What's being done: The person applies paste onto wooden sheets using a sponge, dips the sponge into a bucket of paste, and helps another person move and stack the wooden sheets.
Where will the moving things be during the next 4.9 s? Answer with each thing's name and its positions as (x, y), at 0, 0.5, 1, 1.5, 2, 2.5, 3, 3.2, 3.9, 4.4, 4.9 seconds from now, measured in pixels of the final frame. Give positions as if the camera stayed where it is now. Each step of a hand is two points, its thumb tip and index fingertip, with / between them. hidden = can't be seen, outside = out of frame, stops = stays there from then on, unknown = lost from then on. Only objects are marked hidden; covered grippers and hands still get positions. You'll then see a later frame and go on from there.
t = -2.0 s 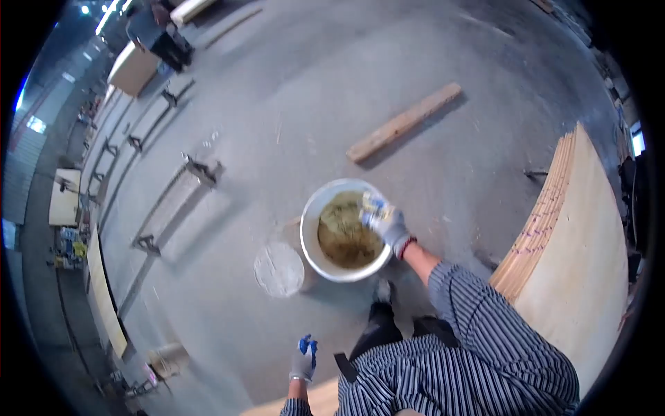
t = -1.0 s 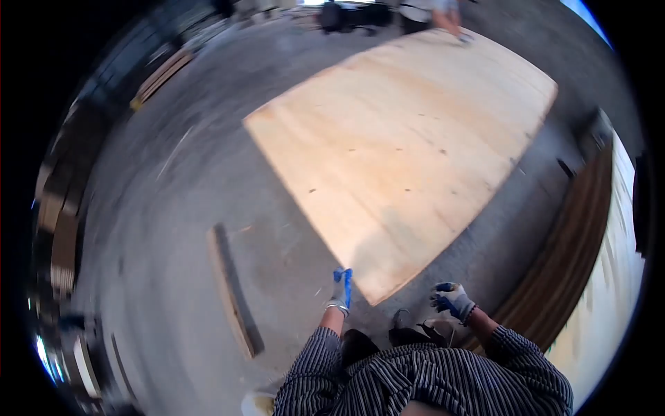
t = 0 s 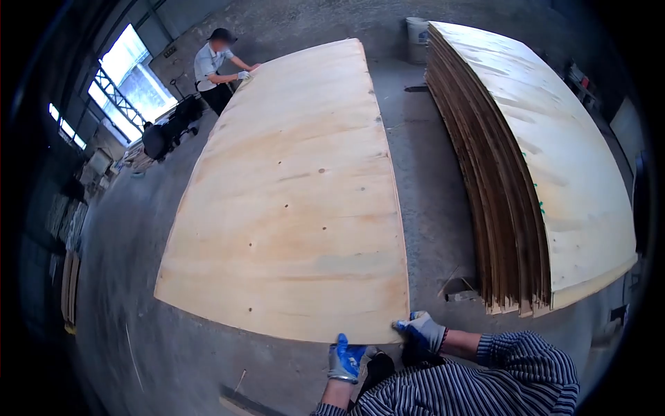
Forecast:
large pale wooden veneer sheet: (294, 177) (316, 172) (304, 174) (289, 187) (280, 195) (281, 190) (293, 178) (303, 173) (317, 172) (320, 173) (313, 183)
left hand: (345, 336)/(348, 330) (334, 356)/(337, 353) (303, 410)/(307, 410) (299, 404)/(301, 409) outside outside (306, 410)/(310, 413) (305, 409)/(310, 411) (308, 393)/(314, 393) (298, 394)/(305, 390) (258, 341)/(263, 337)
right hand: (395, 322)/(395, 325) (431, 294)/(433, 295) (433, 292)/(434, 293) (433, 290)/(435, 293) (434, 297)/(436, 294) (433, 289)/(433, 294) (434, 291)/(436, 292) (434, 292)/(434, 294) (433, 294)/(435, 297) (431, 293)/(432, 297) (436, 319)/(435, 319)

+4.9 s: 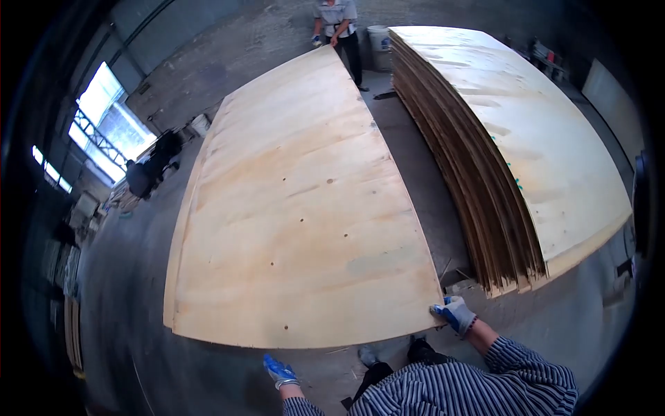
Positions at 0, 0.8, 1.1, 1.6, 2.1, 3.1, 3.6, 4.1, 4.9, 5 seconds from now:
large pale wooden veneer sheet: (291, 196) (339, 181) (348, 151) outside (545, 103) (547, 137) (591, 168) stops
paste-covered applicator: hidden hidden hidden hidden hidden hidden hidden (530, 385) (498, 392) (499, 391)
left hand: (262, 357)/(268, 353) (218, 338)/(221, 329) (193, 372)/(181, 354) unknown
right hand: (432, 307)/(432, 308) (530, 312)/(525, 318) (506, 296)/(501, 307) (500, 287)/(488, 300) (529, 262)/(527, 272) (572, 306)/(567, 298) unknown

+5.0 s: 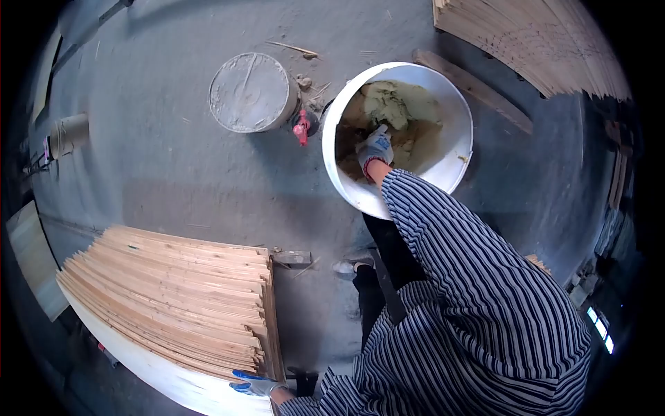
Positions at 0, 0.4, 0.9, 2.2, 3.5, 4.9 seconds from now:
paste-covered applicator: (378, 125) (386, 126) (386, 129) (380, 162) outside (203, 381)
left hand: (234, 372)/(231, 386) (236, 372)/(231, 386) (234, 372)/(230, 385) (236, 371)/(230, 385) outside outside
right hand: (360, 144)/(381, 129) (376, 136)/(392, 129) (378, 135)/(376, 136) (387, 162)/(376, 147) outside (208, 392)/(201, 389)

